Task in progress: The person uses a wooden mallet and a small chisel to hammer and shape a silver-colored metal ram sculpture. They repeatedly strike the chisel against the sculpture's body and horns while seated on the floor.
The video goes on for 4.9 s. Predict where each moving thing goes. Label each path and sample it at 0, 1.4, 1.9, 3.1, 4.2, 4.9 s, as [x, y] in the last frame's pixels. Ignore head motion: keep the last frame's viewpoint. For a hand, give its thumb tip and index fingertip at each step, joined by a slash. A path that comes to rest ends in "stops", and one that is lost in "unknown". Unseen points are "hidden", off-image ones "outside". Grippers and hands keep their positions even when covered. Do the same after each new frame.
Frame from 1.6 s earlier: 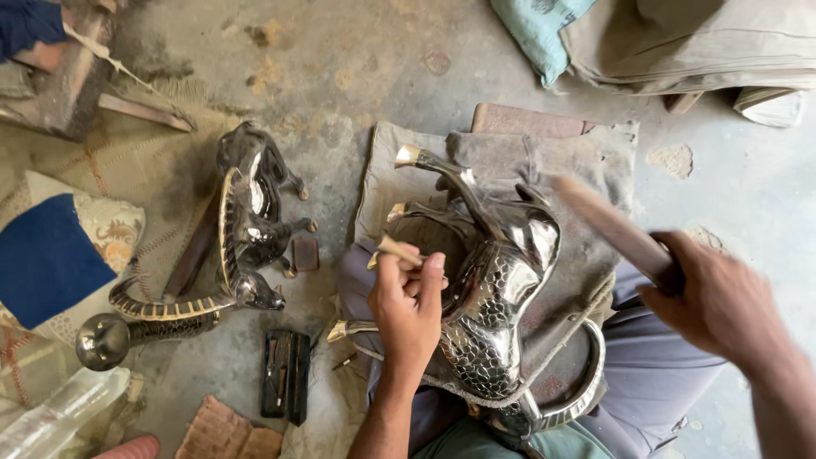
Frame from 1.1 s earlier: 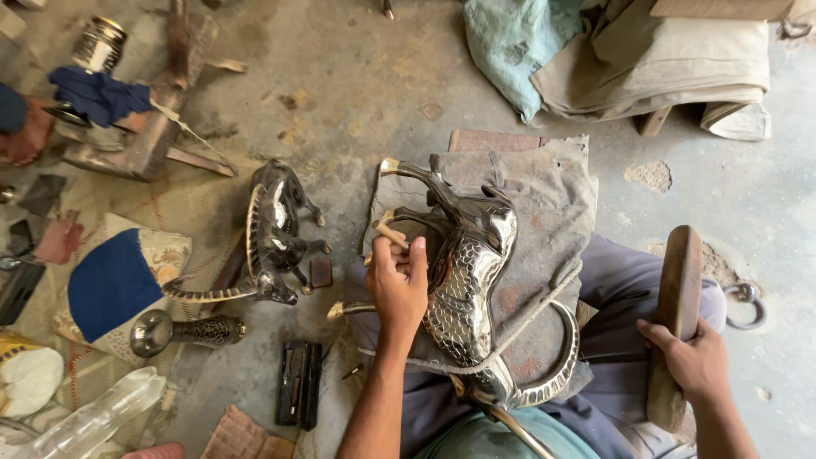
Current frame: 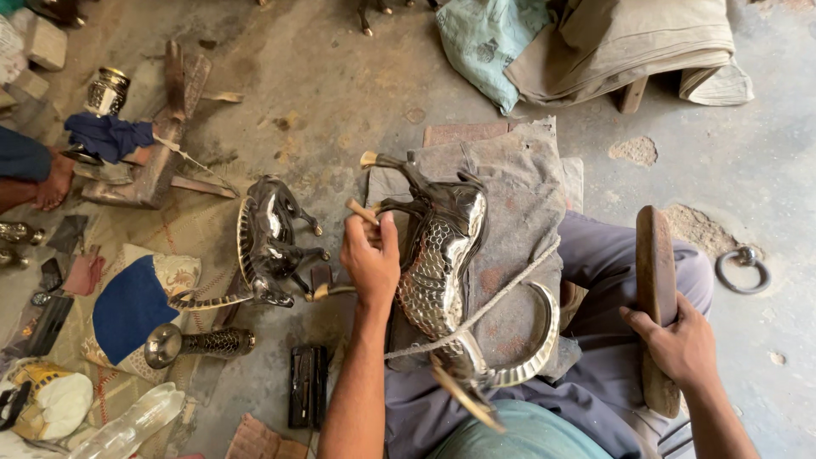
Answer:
flat wooden mallet: [658, 310] [663, 285] [654, 298] [554, 221] [536, 224] [552, 230]
small wooden-handled chisel: [366, 214] [340, 236] [379, 262] [448, 244] [413, 268] [445, 259]
left hand: [386, 215]/[374, 220] [356, 233]/[354, 231] [400, 260]/[387, 251] [460, 257]/[449, 236] [435, 267]/[421, 264] [459, 266]/[448, 257]
right hand: [623, 308]/[646, 296] [626, 299]/[647, 297] [610, 304]/[626, 314] [586, 236]/[563, 188] [562, 234]/[537, 192] [591, 243]/[562, 194]

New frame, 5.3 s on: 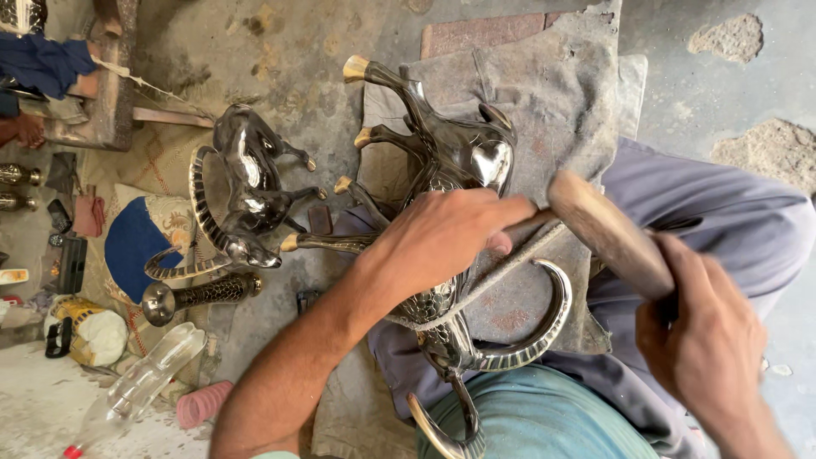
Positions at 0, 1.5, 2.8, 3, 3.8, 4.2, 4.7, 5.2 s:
flat wooden mallet: [631, 252] [606, 188] [622, 178] [615, 210] [652, 232] [632, 287] [652, 276] [645, 215]
small wooden-handled chisel: [525, 218] [447, 219] [450, 213] [464, 213] [518, 216] [539, 233] [443, 217] [457, 226]
left hand: [511, 237]/[527, 212] [467, 241]/[452, 220] [471, 232]/[453, 208] [478, 243]/[473, 216] [504, 238]/[510, 212] [520, 243]/[519, 233] [465, 227]/[445, 204] [477, 241]/[462, 216]
right hand: [646, 293]/[672, 237] [682, 238]/[632, 152] [636, 213]/[640, 146] [657, 231]/[662, 157] [648, 275]/[673, 212] [613, 337]/[637, 287] [640, 317]/[675, 262] [630, 253]/[660, 198]

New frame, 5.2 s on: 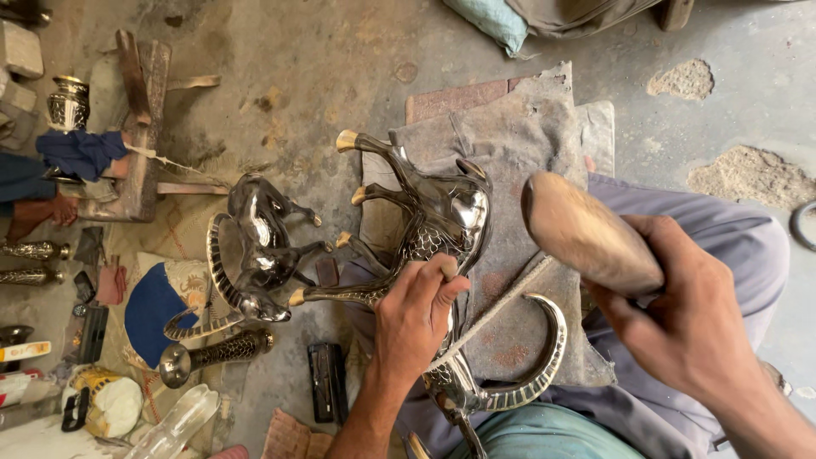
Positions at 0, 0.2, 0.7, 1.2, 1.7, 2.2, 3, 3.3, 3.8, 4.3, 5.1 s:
flat wooden mallet: [612, 249] [595, 282] [603, 310] [601, 295] [566, 337] [613, 301] [620, 273] [597, 301] [612, 279] [589, 284] [614, 279]
small wooden-handled chisel: [447, 270] hidden hidden hidden [425, 309] [451, 291] [498, 258] [518, 260] [448, 265] [453, 289] [468, 269]
left hand: [467, 284]/[450, 261] [452, 306]/[441, 285] [448, 308]/[422, 299] [450, 311]/[407, 288] [452, 290]/[431, 290] [454, 310]/[437, 282] [494, 281]/[494, 252] [500, 268]/[502, 261] [468, 281]/[454, 250] [466, 295]/[455, 276] [479, 286]/[476, 250]
right hand: [604, 284]/[622, 232] [603, 293]/[590, 239] [602, 313]/[602, 252] [603, 304]/[594, 244] [596, 331]/[580, 268] [624, 307]/[635, 245] [623, 319]/[631, 262] [596, 340]/[616, 308] [593, 316]/[610, 284] [604, 310]/[608, 250] [611, 301]/[616, 247]

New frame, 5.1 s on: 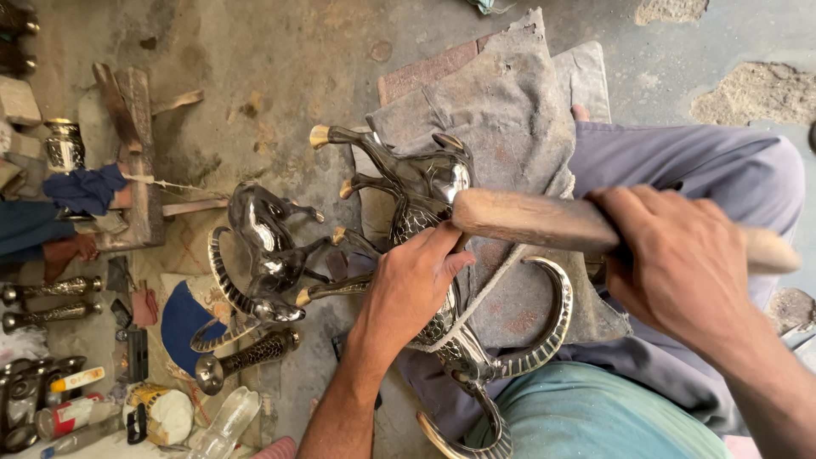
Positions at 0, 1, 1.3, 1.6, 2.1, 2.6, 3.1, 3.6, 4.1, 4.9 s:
flat wooden mallet: [612, 229] [628, 243] [602, 276] [587, 282] [602, 282] [667, 282] [622, 247] [639, 255] [647, 238] [640, 252]
small wooden-handled chisel: [459, 242] [432, 263] [429, 270] [427, 277] [445, 291] [408, 224] [439, 240] [462, 232] [485, 223] [523, 209]
left hand: [473, 257]/[465, 221] [459, 260]/[437, 248] [469, 275]/[445, 267] [454, 267]/[427, 260] [465, 267]/[446, 268] [441, 232]/[415, 215] [467, 241]/[445, 227] [478, 240]/[469, 225] [487, 238]/[481, 212] [501, 226]/[513, 203]
right hand: [611, 252]/[610, 196] [641, 256]/[634, 202] [584, 277]/[580, 226] [593, 270]/[593, 213] [599, 258]/[596, 213] [624, 307]/[675, 251] [626, 282]/[649, 223] [639, 274]/[654, 219] [641, 265]/[676, 216] [600, 279]/[632, 255]

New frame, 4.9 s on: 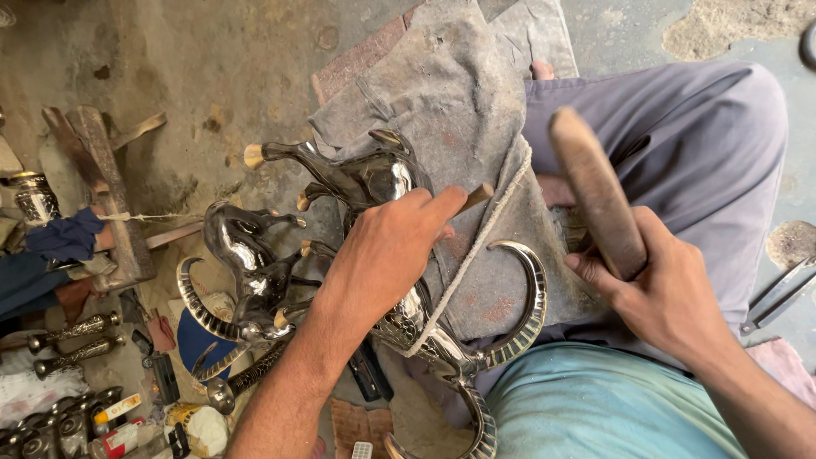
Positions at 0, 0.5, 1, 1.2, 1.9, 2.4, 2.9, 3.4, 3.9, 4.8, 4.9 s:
flat wooden mallet: [612, 223] [600, 251] [609, 247] [616, 246] [594, 227] [573, 198] [572, 192] [588, 229] [627, 239] [564, 167] [544, 178]
small wooden-handled chisel: [469, 200] [482, 200] [465, 189] [480, 202] [396, 169] [379, 227] [424, 209] [470, 190] [466, 188] [410, 195] [399, 202]
left hand: [449, 223]/[458, 195] [450, 213]/[453, 209] [454, 216]/[454, 182] [450, 221]/[458, 199] [417, 203]/[396, 162] [411, 227]/[382, 219] [427, 227]/[412, 195] [436, 209]/[455, 187] [446, 221]/[453, 180] [422, 220]/[407, 182] [418, 217]/[394, 185]
right hand: [571, 260]/[605, 225] [555, 284]/[591, 257] [565, 281]/[601, 253] [572, 277]/[604, 247] [576, 270]/[603, 228] [605, 241]/[587, 148] [622, 227]/[581, 128] [619, 274]/[614, 186] [630, 294]/[642, 214] [595, 228]/[586, 131] [602, 218]/[573, 120]

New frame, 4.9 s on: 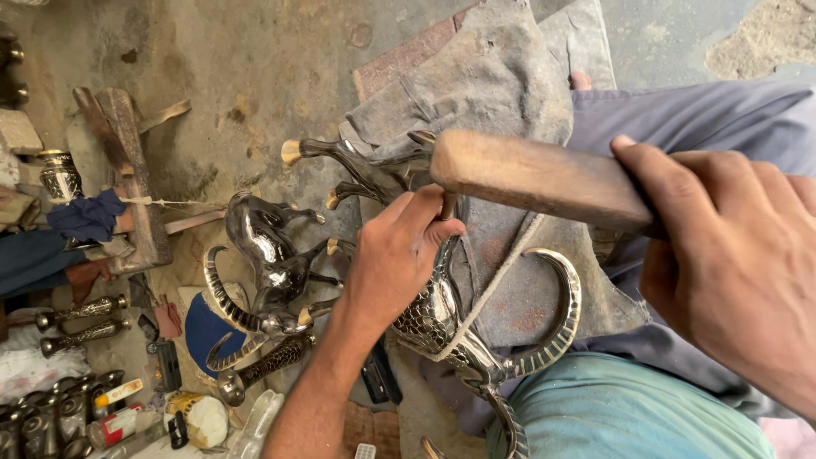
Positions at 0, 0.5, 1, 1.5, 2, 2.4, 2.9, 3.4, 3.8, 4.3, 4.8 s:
flat wooden mallet: [606, 191] [607, 172] [763, 208] [778, 203] [782, 203] [780, 196] [669, 126] [284, 126] [331, 113] [452, 38] [456, 82]
small wooden-handled chisel: [449, 207] [442, 200] [321, 299] [334, 328] [334, 316] [316, 257] [346, 221] [361, 243] [362, 221] [387, 177] [387, 206]
engraved silver metal ram sculpture: [421, 242] [421, 242] [421, 242] [421, 242] [419, 258] [401, 253] [397, 245] [389, 253] [375, 248] stops
left hand: [467, 223]/[445, 189] [461, 220]/[440, 188] [353, 292]/[332, 284] [364, 327]/[348, 315] [358, 315]/[345, 304] [345, 254]/[331, 240] [376, 206]/[360, 220] [388, 223]/[371, 238] [387, 212]/[376, 217] [406, 189]/[393, 181] [406, 207]/[398, 212]
right hand: [664, 235]/[646, 135] [676, 208]/[648, 106] [710, 230]/[731, 230] [727, 222]/[727, 193] [732, 221]/[738, 192] [733, 217]/[750, 204] [652, 187]/[669, 113] [320, 102]/[217, 68] [357, 87]/[297, 79] [478, 17]/[419, 4] [501, 42]/[434, 24]

